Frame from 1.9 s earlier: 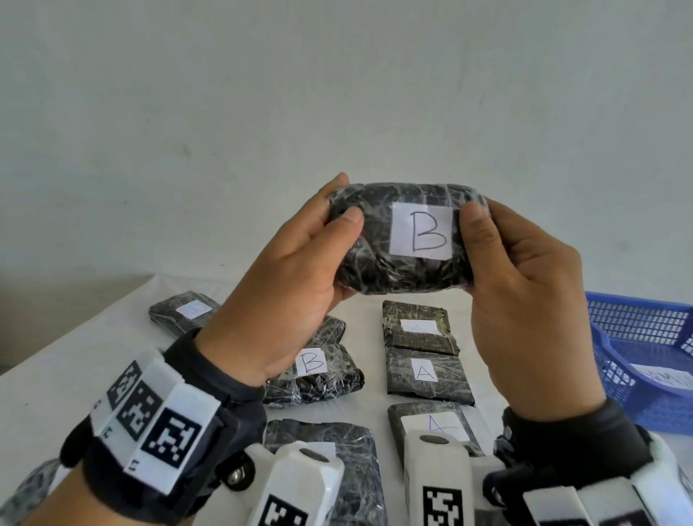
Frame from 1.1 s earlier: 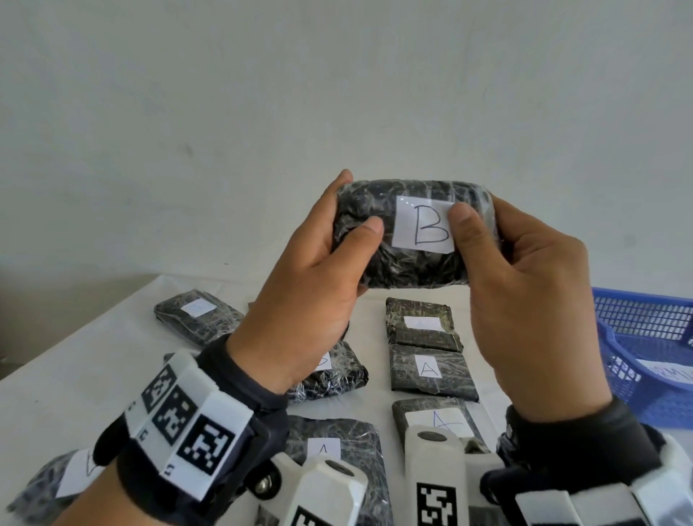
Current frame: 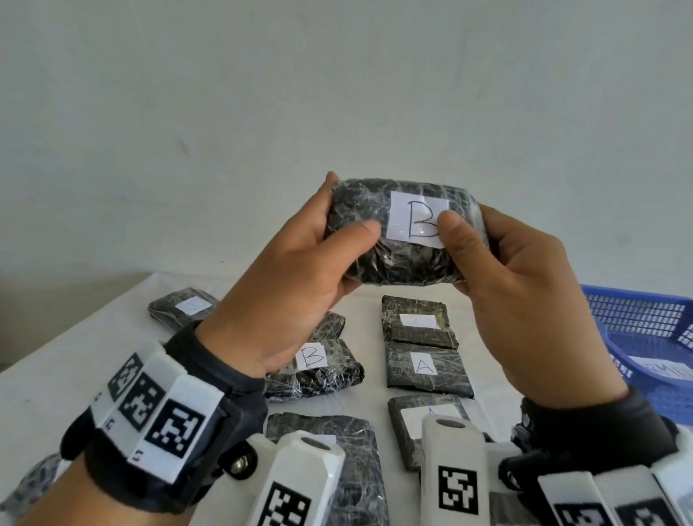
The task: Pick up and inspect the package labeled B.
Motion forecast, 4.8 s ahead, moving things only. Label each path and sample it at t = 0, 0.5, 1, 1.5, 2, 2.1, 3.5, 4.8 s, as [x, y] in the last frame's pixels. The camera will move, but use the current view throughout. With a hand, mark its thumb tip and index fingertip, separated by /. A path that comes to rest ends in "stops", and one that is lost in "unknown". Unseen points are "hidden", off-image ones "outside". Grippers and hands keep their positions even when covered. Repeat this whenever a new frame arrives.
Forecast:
rounded black wrapped package labeled B: [406, 232] [403, 241] [417, 241] [418, 243] [414, 240] [412, 234] [417, 252] [407, 248]
left hand: [371, 232]/[388, 195] [380, 209]/[391, 221] [402, 218]/[390, 221] [407, 244]/[397, 225] [380, 228]/[388, 231] [368, 225]/[382, 223] [387, 232]/[398, 231] [387, 239]/[401, 224]
right hand: [446, 212]/[423, 232] [469, 198]/[424, 231] [428, 230]/[428, 210] [439, 254]/[433, 226] [463, 234]/[422, 232] [460, 240]/[427, 241] [436, 235]/[425, 229] [425, 223]/[427, 221]

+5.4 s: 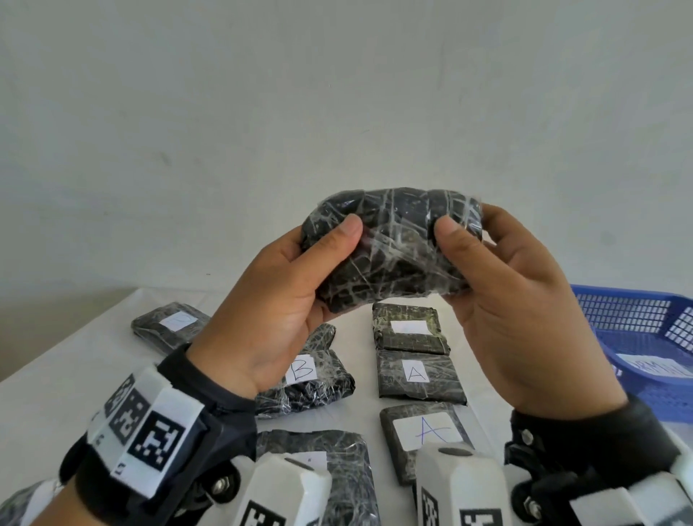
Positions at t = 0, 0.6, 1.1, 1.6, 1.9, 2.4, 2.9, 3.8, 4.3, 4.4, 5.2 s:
rounded black wrapped package labeled B: [392, 246] [399, 250] [403, 258] [403, 261] [412, 263] [404, 263] [404, 257] [399, 258] [376, 273] [372, 269] [398, 288]
left hand: [348, 230]/[374, 228] [376, 247]/[385, 241] [356, 238]/[392, 263] [367, 252]/[382, 247] [373, 255]/[385, 254] [381, 259]/[388, 254] [378, 250]/[386, 255] [379, 264]/[385, 273] [389, 259]/[366, 290] [362, 262]/[365, 291] [380, 289]/[386, 278]
right hand: [448, 222]/[435, 214] [402, 244]/[419, 220] [433, 230]/[446, 187] [450, 239]/[432, 214] [458, 239]/[440, 219] [410, 257]/[421, 227] [426, 247]/[416, 231] [418, 258]/[404, 250] [359, 290]/[385, 232] [417, 259]/[395, 236] [411, 264]/[370, 275]

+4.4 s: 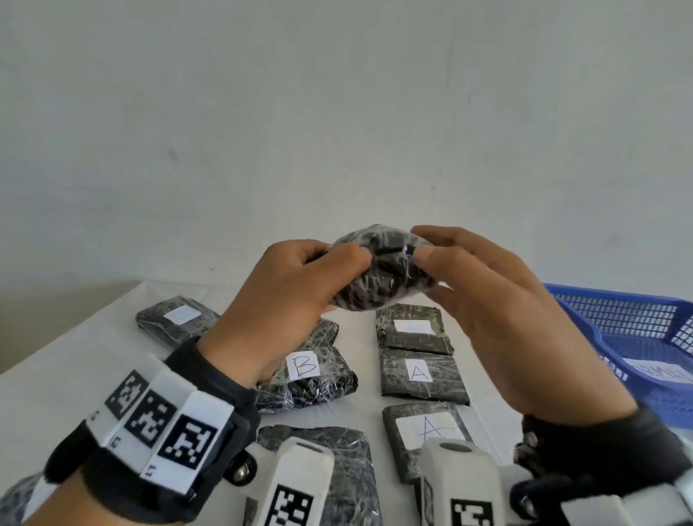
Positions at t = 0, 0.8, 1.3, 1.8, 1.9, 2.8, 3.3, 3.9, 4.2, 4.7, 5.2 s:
rounded black wrapped package labeled B: [379, 267] [405, 288] [400, 284] [407, 275] [400, 277] [415, 283] [418, 280] [412, 276] [410, 279] [403, 281] [395, 284]
left hand: [370, 260]/[371, 289] [387, 288]/[392, 277] [404, 281]/[394, 263] [386, 268]/[413, 275] [384, 279]/[401, 291] [394, 271]/[412, 285] [406, 287]/[421, 279] [394, 285]/[413, 278] [390, 284]/[401, 286] [388, 282]/[397, 295] [388, 274]/[406, 291]
right hand: [425, 257]/[402, 235] [419, 263]/[377, 273] [401, 301]/[412, 241] [409, 261]/[392, 279] [412, 266]/[387, 274] [436, 249]/[390, 267] [431, 275]/[395, 272] [416, 272]/[390, 270] [421, 275]/[388, 271] [414, 274]/[386, 273] [411, 258]/[391, 274]

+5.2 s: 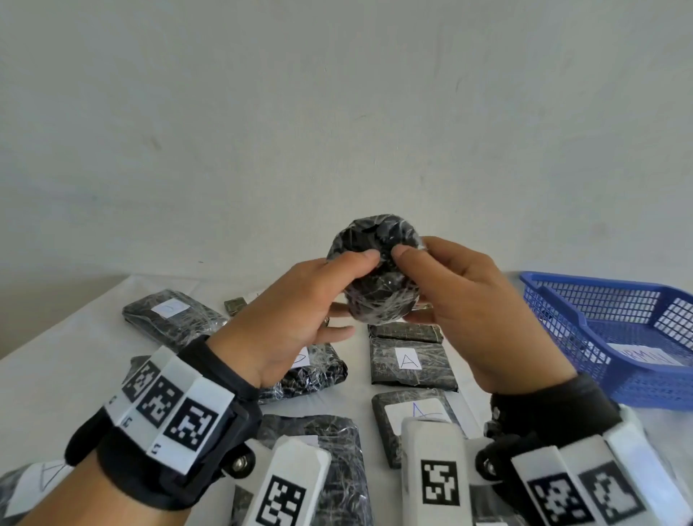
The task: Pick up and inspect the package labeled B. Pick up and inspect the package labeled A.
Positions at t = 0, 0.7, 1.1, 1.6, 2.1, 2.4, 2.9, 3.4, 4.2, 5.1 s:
rounded black wrapped package labeled B: [378, 268] [390, 264] [409, 259] [522, 278] [480, 312] [470, 301] [510, 303] [510, 303] [510, 303] hidden
flat dark olive wrapped package labeled A: [405, 329] [405, 329] [405, 329] [405, 329] [405, 329] [405, 329] [409, 314] [419, 259] [362, 279] [375, 295]
left hand: [372, 259]/[392, 277] [368, 261]/[378, 237] [374, 260]/[382, 231] [427, 287]/[424, 300] [404, 300]/[374, 310] [394, 300]/[368, 302] [392, 322]/[371, 310] [407, 216]/[391, 239] [338, 207]/[355, 222] [343, 228]/[361, 248]
right hand: [396, 243]/[376, 260] [425, 249]/[423, 252] [390, 293]/[434, 216] [481, 287]/[531, 250] [446, 308]/[487, 294] [451, 307]/[477, 299] [442, 299]/[454, 306] [437, 241]/[447, 240] [381, 207]/[387, 240] [387, 220]/[397, 246]

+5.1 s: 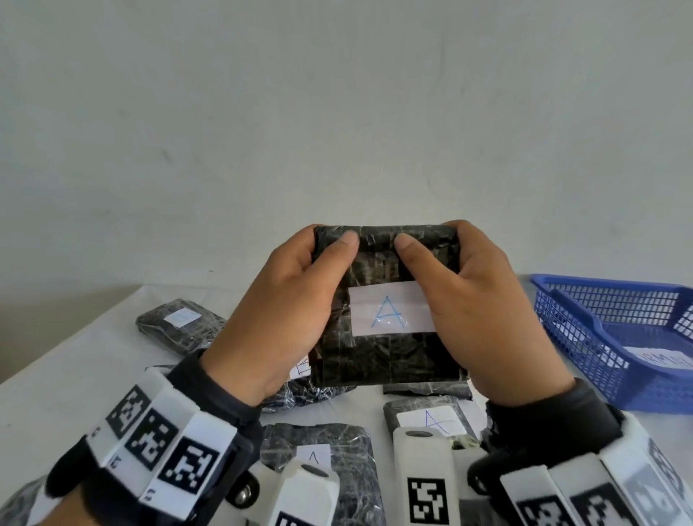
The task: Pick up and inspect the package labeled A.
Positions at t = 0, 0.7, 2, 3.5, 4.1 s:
flat dark olive wrapped package labeled A: [388, 305] [390, 306] [390, 293] [386, 278] [395, 273]
left hand: [354, 237]/[372, 256] [357, 243]/[368, 257] [345, 261]/[361, 239] [340, 245]/[360, 226] [354, 262]/[361, 233]
right hand: [397, 228]/[407, 254] [416, 238]/[409, 252] [435, 245]/[419, 243] [429, 240]/[417, 224] [417, 256]/[426, 230]

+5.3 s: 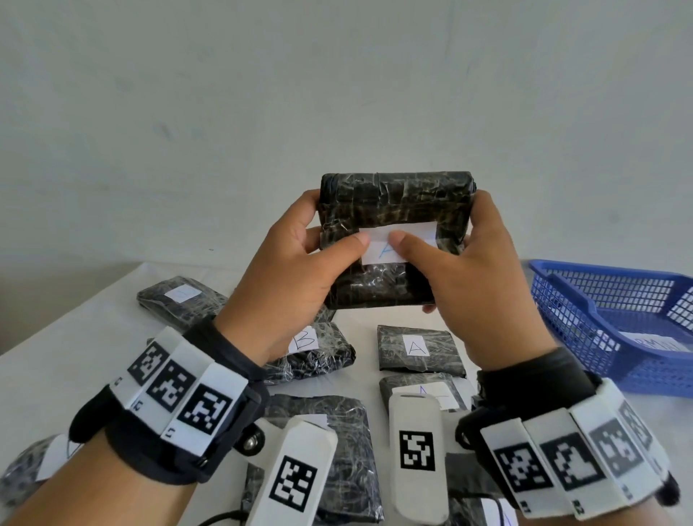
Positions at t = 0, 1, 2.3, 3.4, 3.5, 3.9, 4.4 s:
flat dark olive wrapped package labeled A: [395, 240] [385, 219] [379, 208] [381, 221] [377, 221] [381, 212] [375, 235]
left hand: [361, 239]/[364, 206] [355, 242]/[353, 191] [344, 222]/[368, 196] [358, 243]/[336, 208] [347, 235]/[349, 222] [371, 229]/[349, 221] [358, 240]/[364, 229]
right hand: [396, 230]/[425, 214] [415, 229]/[430, 211] [422, 223]/[407, 192] [413, 228]/[402, 221] [401, 229]/[396, 213] [413, 205]/[407, 222] [402, 221]/[411, 184]

